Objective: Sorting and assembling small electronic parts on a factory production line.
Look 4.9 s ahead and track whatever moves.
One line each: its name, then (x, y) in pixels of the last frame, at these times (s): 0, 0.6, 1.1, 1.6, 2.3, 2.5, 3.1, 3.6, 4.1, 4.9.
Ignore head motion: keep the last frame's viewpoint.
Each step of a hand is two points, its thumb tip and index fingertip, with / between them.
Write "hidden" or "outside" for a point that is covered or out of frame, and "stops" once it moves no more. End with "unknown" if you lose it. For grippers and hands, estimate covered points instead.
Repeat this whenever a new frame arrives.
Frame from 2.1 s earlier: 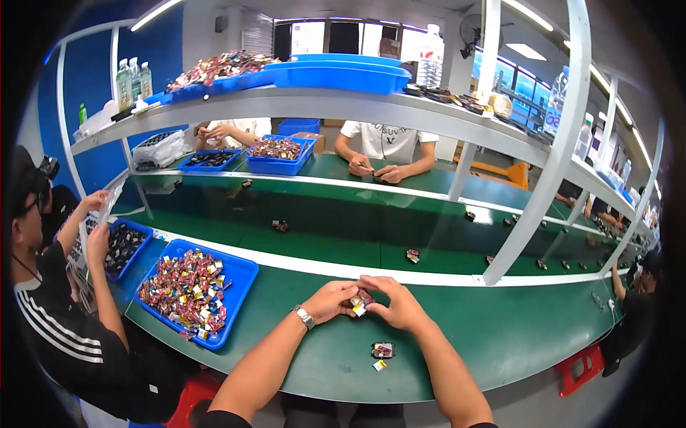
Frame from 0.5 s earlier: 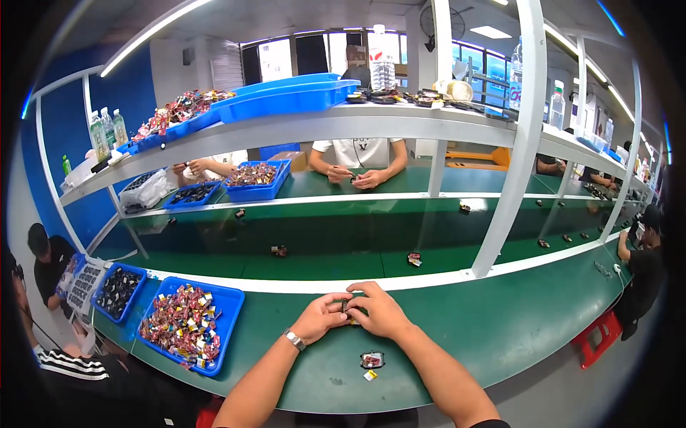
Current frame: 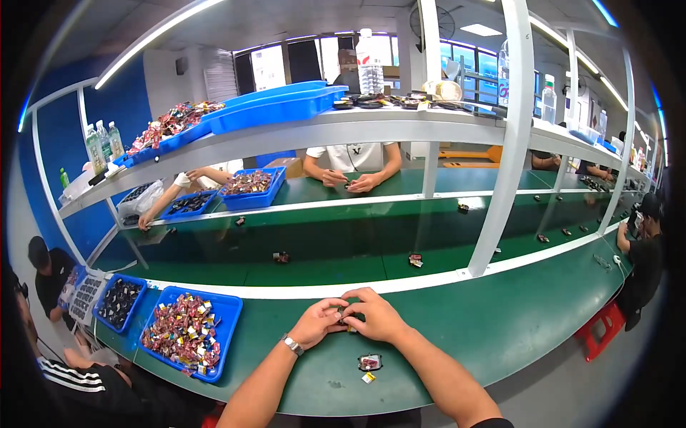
small black electronic module with red board and battery: (345, 318) (350, 312) (357, 310) (367, 312) (329, 309) (323, 309) (318, 309) (322, 309) (337, 306) (345, 308)
left hand: (340, 314)/(347, 305) (335, 310)/(342, 303) (333, 309)/(338, 301) (332, 307)/(336, 298) (335, 307)/(342, 297) (337, 307)/(342, 297) (337, 306)/(344, 297) (339, 305)/(344, 298) (337, 307)/(342, 301) (330, 306)/(334, 293)
right hand: (348, 321)/(344, 316) (345, 319)/(342, 312) (343, 316)/(340, 309) (341, 315)/(337, 307) (346, 311)/(343, 305) (347, 311)/(344, 305) (347, 312)/(343, 305) (347, 311)/(345, 304) (344, 312)/(344, 307) (337, 316)/(338, 301)

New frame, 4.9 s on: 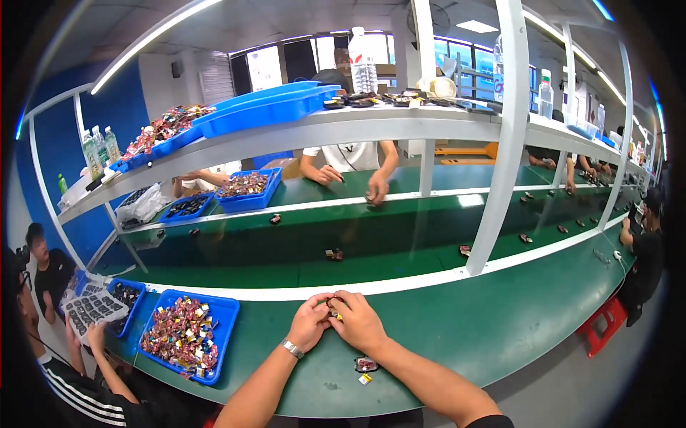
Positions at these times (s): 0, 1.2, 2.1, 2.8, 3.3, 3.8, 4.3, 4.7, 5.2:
small black electronic module with red board and battery: (334, 312) (418, 262) stops
small black electronic module with red board and battery: (334, 255) (336, 316) stops
left hand: (326, 308)/(330, 295) (325, 301)/(337, 309) (332, 309)/(340, 300) (333, 310)/(339, 301) stops
right hand: (333, 318)/(334, 303) (349, 318)/(340, 291) (348, 322)/(347, 316) (347, 322)/(346, 317) (343, 318)/(343, 316) (341, 322)/(341, 317) (337, 320)/(338, 315) stops

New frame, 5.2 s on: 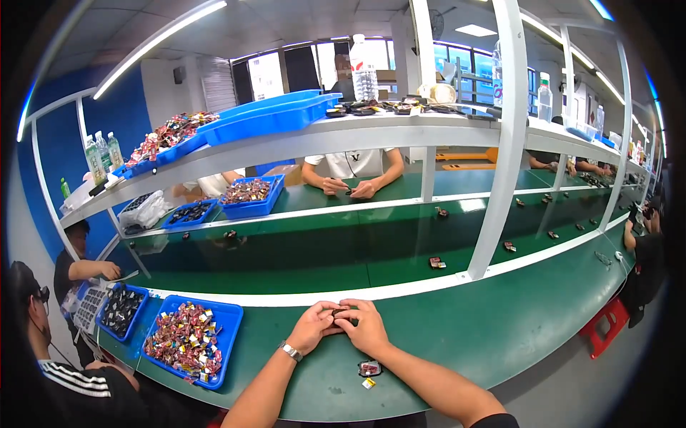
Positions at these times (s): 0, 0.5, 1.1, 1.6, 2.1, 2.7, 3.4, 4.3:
small black electronic module with red board and battery: (339, 316) (337, 316) (344, 315) (344, 316) (346, 315) (330, 315) (328, 316) (390, 270)
right hand: (339, 320)/(338, 315) (339, 323)/(334, 314) (339, 322)/(335, 315) (339, 321)/(336, 313) (340, 321)/(337, 314) (345, 315)/(343, 307) (344, 315)/(342, 309) (379, 275)/(385, 269)

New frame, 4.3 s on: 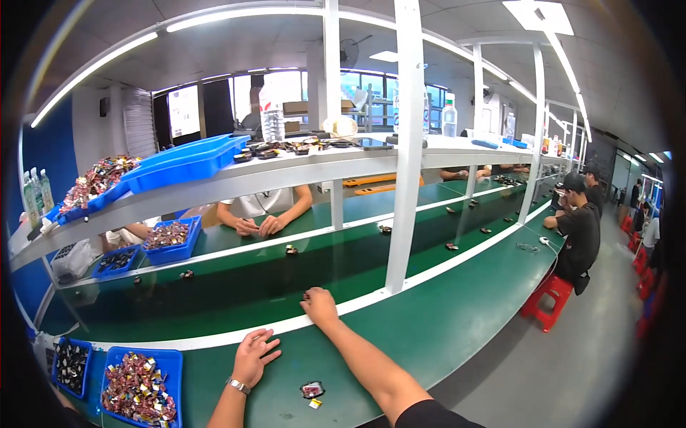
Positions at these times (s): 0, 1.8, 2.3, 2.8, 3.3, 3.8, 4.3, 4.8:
small black electronic module with red board and battery: (312, 389) (277, 358) (275, 350) stops
left hand: (264, 342)/(264, 331) (271, 353)/(275, 346) (270, 348)/(274, 341) (272, 352)/(275, 340) (267, 347)/(273, 339) stops
right hand: (301, 303)/(306, 296) (281, 357)/(277, 352) (283, 356)/(280, 353) (280, 353)/(278, 350) (277, 351)/(274, 348) (272, 352)/(267, 346) (272, 351)/(267, 345) (276, 346)/(271, 341)

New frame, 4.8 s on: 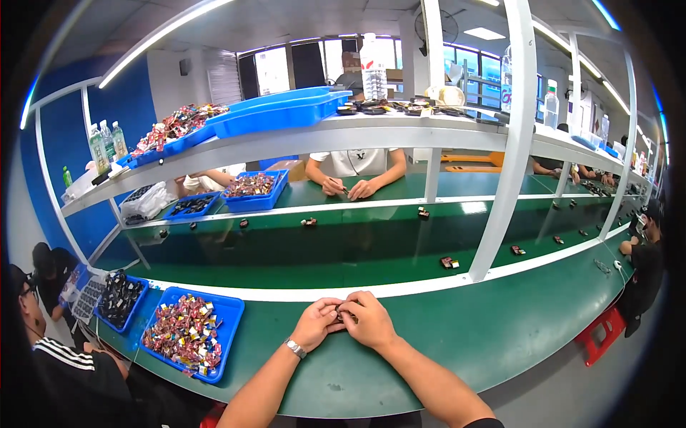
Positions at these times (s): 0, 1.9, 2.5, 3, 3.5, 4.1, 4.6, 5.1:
small black electronic module with red board and battery: (342, 316) (339, 312) (377, 275) (385, 278) stops
small black electronic module with red board and battery: hidden hidden hidden (356, 108) (350, 118) (337, 306) (345, 308) (345, 312)
right hand: (346, 314)/(343, 309) (339, 314)/(341, 306) (372, 275)/(383, 260) (365, 123)/(362, 104) (361, 137)/(354, 127) (354, 315)/(350, 310) (350, 316)/(351, 300) (347, 314)/(348, 305)

